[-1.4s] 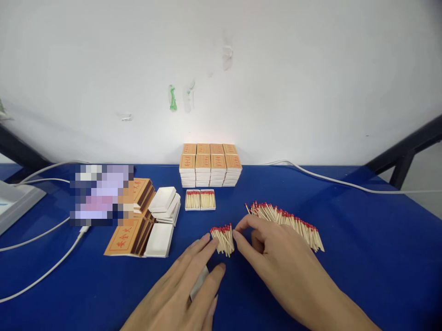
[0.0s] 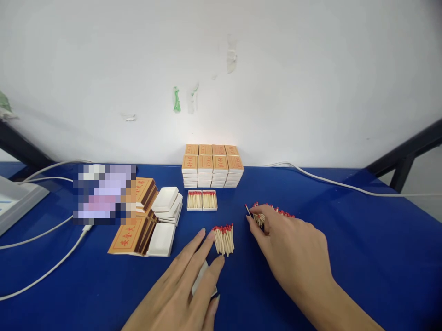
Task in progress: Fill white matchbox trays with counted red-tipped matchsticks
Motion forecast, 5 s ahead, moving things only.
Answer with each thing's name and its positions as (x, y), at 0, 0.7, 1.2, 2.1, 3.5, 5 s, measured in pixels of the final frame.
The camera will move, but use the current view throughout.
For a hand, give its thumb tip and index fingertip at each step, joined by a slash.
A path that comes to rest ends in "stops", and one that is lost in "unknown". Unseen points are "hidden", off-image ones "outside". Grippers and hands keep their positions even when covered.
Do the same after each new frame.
red-tipped matchstick: (249, 211) (236, 223) (235, 234) hidden hidden hidden
right hand: (256, 219)/(254, 218) (242, 226)/(247, 239) (239, 232)/(244, 248) (257, 230)/(262, 241) (244, 234)/(252, 249) (246, 215)/(257, 219)

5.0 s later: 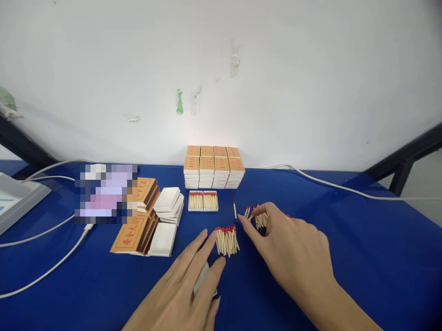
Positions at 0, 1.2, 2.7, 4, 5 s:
red-tipped matchstick: hidden hidden hidden (250, 215) (231, 234)
right hand: (247, 215)/(258, 219) (250, 216)/(251, 225) (248, 217)/(254, 230) (254, 215)/(263, 228) (230, 234)/(244, 255)

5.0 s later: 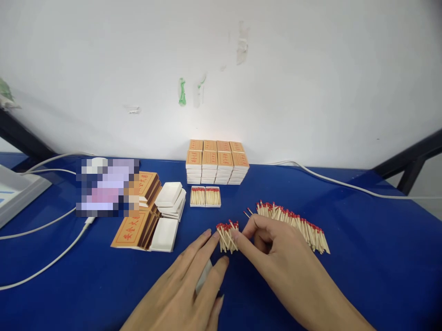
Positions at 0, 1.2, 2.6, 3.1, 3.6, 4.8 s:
red-tipped matchstick: hidden hidden hidden (256, 210) (254, 214) (236, 227)
left hand: (205, 283)/(227, 254) (204, 284)/(221, 255) (213, 284)/(226, 256) (212, 286)/(225, 258) (211, 284)/(226, 257) (218, 294)/(265, 279)
right hand: (233, 231)/(247, 253) (256, 221)/(259, 223) (250, 225)/(252, 241) (264, 216)/(263, 215) (260, 217)/(261, 220) (232, 232)/(226, 227)

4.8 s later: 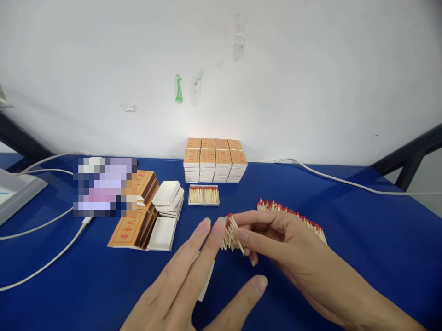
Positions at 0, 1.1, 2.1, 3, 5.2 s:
left hand: (217, 292)/(264, 277) (216, 292)/(245, 264) (221, 298)/(234, 260) (211, 294)/(243, 264) unknown
right hand: (230, 230)/(225, 225) (236, 228)/(238, 235) (234, 224)/(237, 225) (262, 211)/(265, 217) (265, 215)/(264, 226)

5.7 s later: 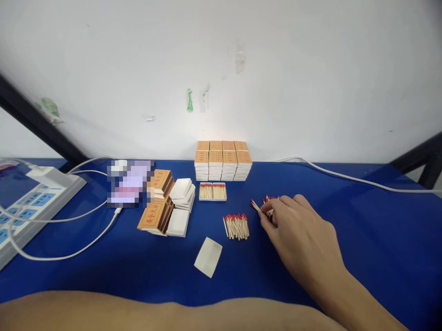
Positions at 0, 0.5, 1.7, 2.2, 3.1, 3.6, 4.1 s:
red-tipped matchstick: (256, 207) (256, 203) (250, 210) (252, 209) (248, 217) (250, 221) (251, 220)
right hand: (267, 210)/(268, 220) (264, 209)/(265, 218) (246, 204)/(243, 211) (241, 210)/(245, 222) (239, 216)/(243, 217) (241, 213)/(244, 217) (243, 215)/(246, 216)

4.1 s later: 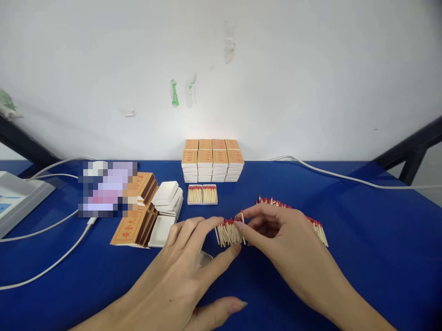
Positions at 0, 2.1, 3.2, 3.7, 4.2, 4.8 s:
left hand: (235, 290)/(243, 246) (194, 273)/(218, 268) (208, 288)/(224, 275) (212, 296)/(226, 277) (211, 302)/(225, 276) (212, 301)/(225, 276)

